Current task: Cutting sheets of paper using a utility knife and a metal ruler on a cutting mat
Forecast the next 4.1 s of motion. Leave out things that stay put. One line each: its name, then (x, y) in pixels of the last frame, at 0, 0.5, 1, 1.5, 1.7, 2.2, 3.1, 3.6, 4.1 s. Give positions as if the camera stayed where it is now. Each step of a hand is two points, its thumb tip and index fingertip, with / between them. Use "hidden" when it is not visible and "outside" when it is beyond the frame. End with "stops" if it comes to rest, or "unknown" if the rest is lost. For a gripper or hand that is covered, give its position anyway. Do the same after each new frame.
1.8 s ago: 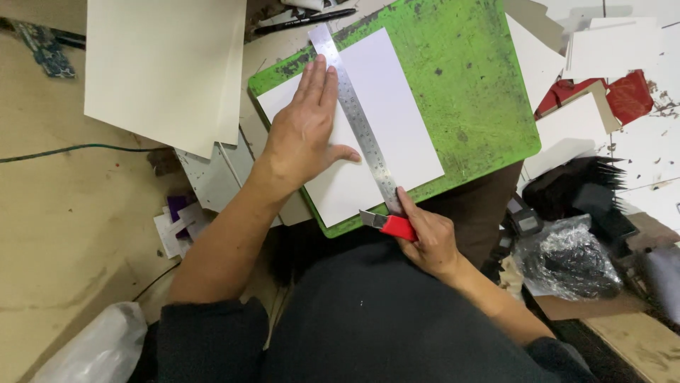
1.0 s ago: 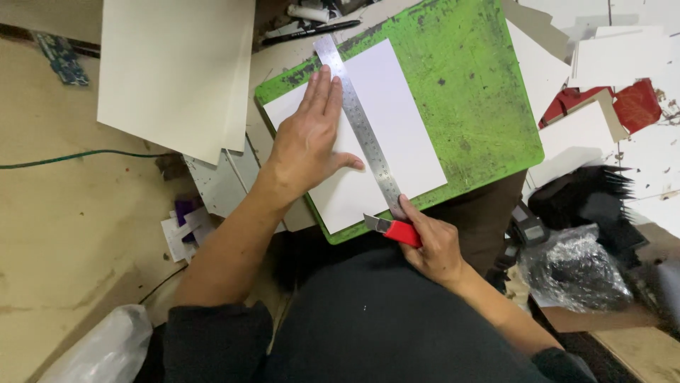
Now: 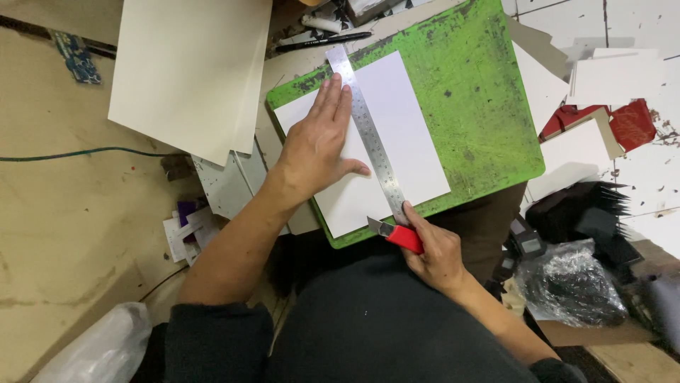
red utility knife: (398, 235) (409, 229) (394, 122) (364, 96) (361, 96) (422, 236) (360, 96) (416, 227) (416, 165)
left hand: (368, 178)/(347, 91) (387, 176)/(348, 89) (384, 188)/(352, 101) (377, 181)/(351, 102) (377, 174)/(352, 102) (384, 179)/(355, 101) stops
right hand: (398, 238)/(403, 206) (412, 238)/(409, 208) (405, 160)/(403, 119) (381, 143)/(373, 92) (376, 149)/(365, 94) (441, 287)/(430, 243) (380, 142)/(364, 93) (436, 283)/(423, 231) (428, 211)/(425, 161)

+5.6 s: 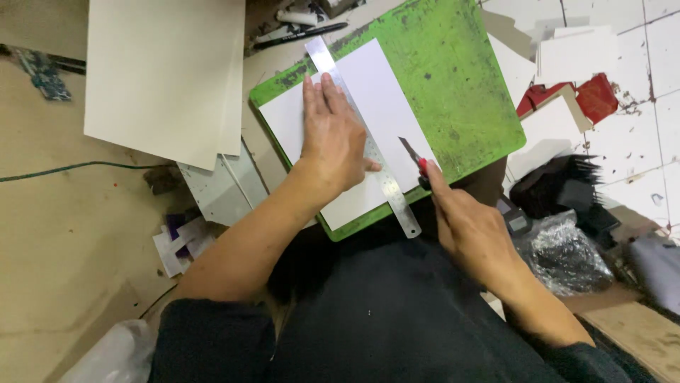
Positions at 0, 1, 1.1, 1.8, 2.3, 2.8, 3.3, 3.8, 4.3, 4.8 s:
red utility knife: (421, 165) (346, 81) (348, 86) (432, 200) (392, 113) (347, 83) (416, 213) (399, 133) (347, 86) (418, 219)
right hand: (438, 208)/(428, 160) (369, 129)/(351, 79) (370, 136)/(351, 86) (464, 252)/(443, 197) (407, 151)/(397, 106) (368, 131)/(350, 81) (441, 264)/(421, 217) (419, 185)/(409, 127) (365, 138)/(349, 87) (442, 269)/(425, 223)

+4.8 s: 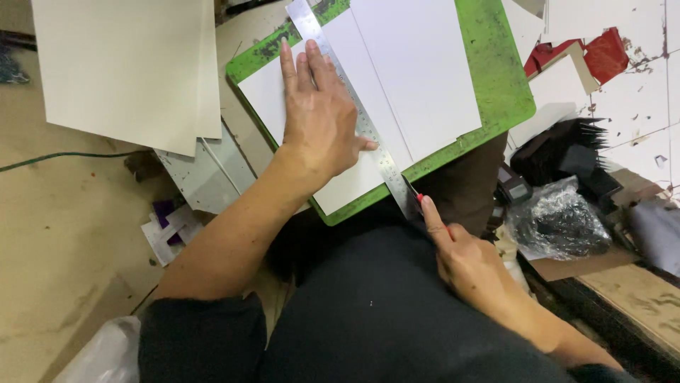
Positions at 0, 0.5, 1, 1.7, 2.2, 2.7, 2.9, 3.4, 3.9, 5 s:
red utility knife: (419, 198) (369, 82) (337, 51) (428, 175) (334, 41) (408, 182) (418, 200) (342, 46) (395, 163) (379, 129)
right hand: (444, 249)/(426, 202) (373, 138)/(375, 74) (362, 106)/(337, 51) (467, 239)/(441, 181) (363, 93)/(337, 38) (436, 237)/(417, 183) (452, 258)/(428, 204) (359, 94)/(347, 39) (423, 211)/(399, 164) (404, 176)/(382, 124)

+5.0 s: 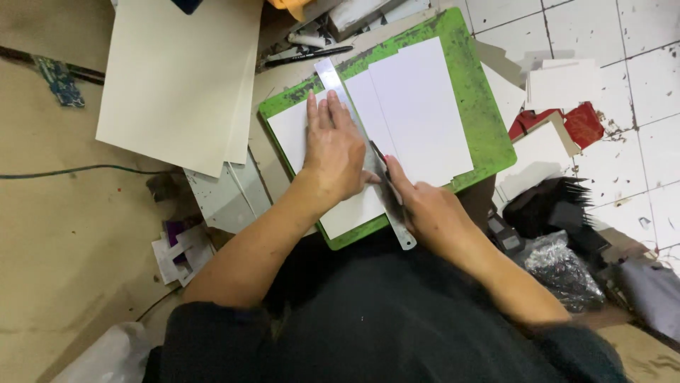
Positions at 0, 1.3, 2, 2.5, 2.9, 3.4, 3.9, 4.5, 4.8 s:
red utility knife: (386, 165) (427, 84) (485, 136) (511, 98) (452, 114) (461, 111) stops
bunch of narrow white paper strips: (415, 115) (393, 114) (426, 137) (441, 163) (436, 164) (399, 156) (400, 139) (403, 147) (404, 147)
left hand: (376, 183)/(343, 108) (398, 198)/(373, 140) (403, 129)/(394, 63) (396, 160)/(401, 149) (398, 159)/(400, 149) (397, 147)/(402, 132) (407, 159)/(390, 109) (417, 169)/(408, 125) (422, 173)/(414, 131)
right hand: (407, 205)/(389, 159) (405, 130)/(423, 109) (480, 173)/(491, 153) (499, 127)/(503, 114) (475, 138)/(471, 110) (451, 183)/(439, 156) (487, 175)/(486, 154) (467, 165)/(469, 148) (476, 164)/(477, 148)

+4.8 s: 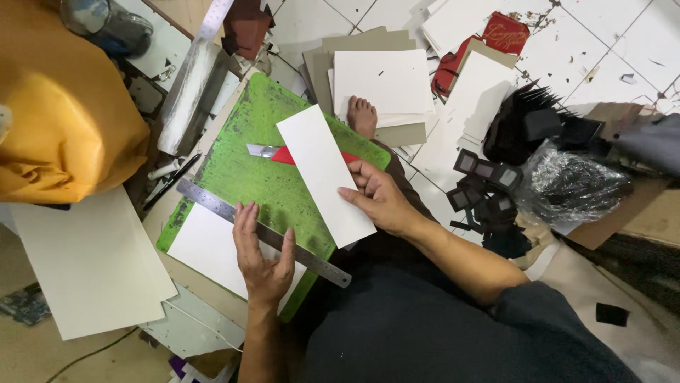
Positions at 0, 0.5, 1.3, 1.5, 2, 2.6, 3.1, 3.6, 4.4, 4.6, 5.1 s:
metal ruler: (266, 234) (266, 234) (249, 222) (283, 187) stops
bunch of narrow white paper strips: (326, 176) (473, 124) (470, 96) stops
white rectangular paper sheet: (221, 253) (221, 253) (221, 253) (221, 253) (238, 250) (262, 292) (270, 289) (311, 239) (302, 231) (281, 239) (275, 245)
small stack of white paper: hidden hidden hidden hidden hidden (194, 242) (220, 224) (354, 142) (454, 18) stops
left hand: (292, 230)/(256, 206) (294, 228)/(262, 205) (194, 261)/(153, 264) (190, 256)/(147, 256) (217, 244)/(172, 234) (196, 292)/(198, 293) (205, 292)/(203, 296) (237, 236)/(235, 239) (235, 229)/(232, 226) (226, 232)/(223, 229) (88, 310)/(94, 313)
right hand: (340, 190)/(338, 173) (473, 145)/(481, 132) (321, 276)/(293, 255) (356, 242)/(333, 222) (307, 268)/(293, 245) (259, 247)/(249, 224) (264, 237)/(250, 223) (398, 147)/(397, 144) (428, 75)/(427, 64) (324, 236)/(301, 196) (295, 236)/(283, 220)

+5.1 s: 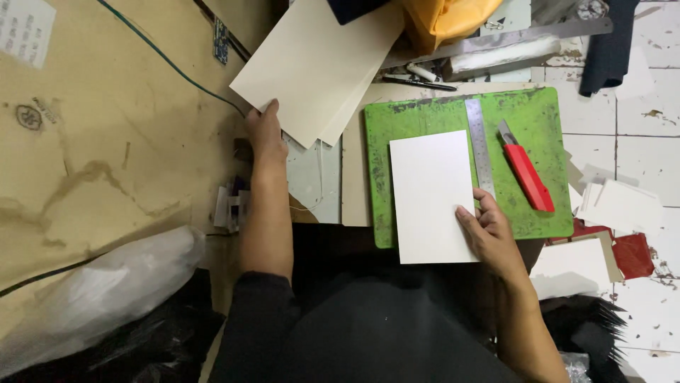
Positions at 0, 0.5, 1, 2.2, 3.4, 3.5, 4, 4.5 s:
white rectangular paper sheet: (433, 198) (437, 197) (459, 183) (502, 162) stops
stack of large cream paper sheets: (313, 66) (321, 68) (353, 113) (399, 148) (400, 142) stops
left hand: (280, 94)/(269, 99) (277, 108)/(269, 117) (351, 210)/(351, 210) (457, 191)/(423, 178) (441, 183)/(423, 177) stops
right hand: (463, 209)/(461, 191) (465, 206)/(465, 188) (492, 193)/(489, 176) (443, 210)/(424, 188) (428, 218)/(428, 181) (428, 218)/(429, 179) (430, 218)/(428, 178) (434, 217)/(428, 180)

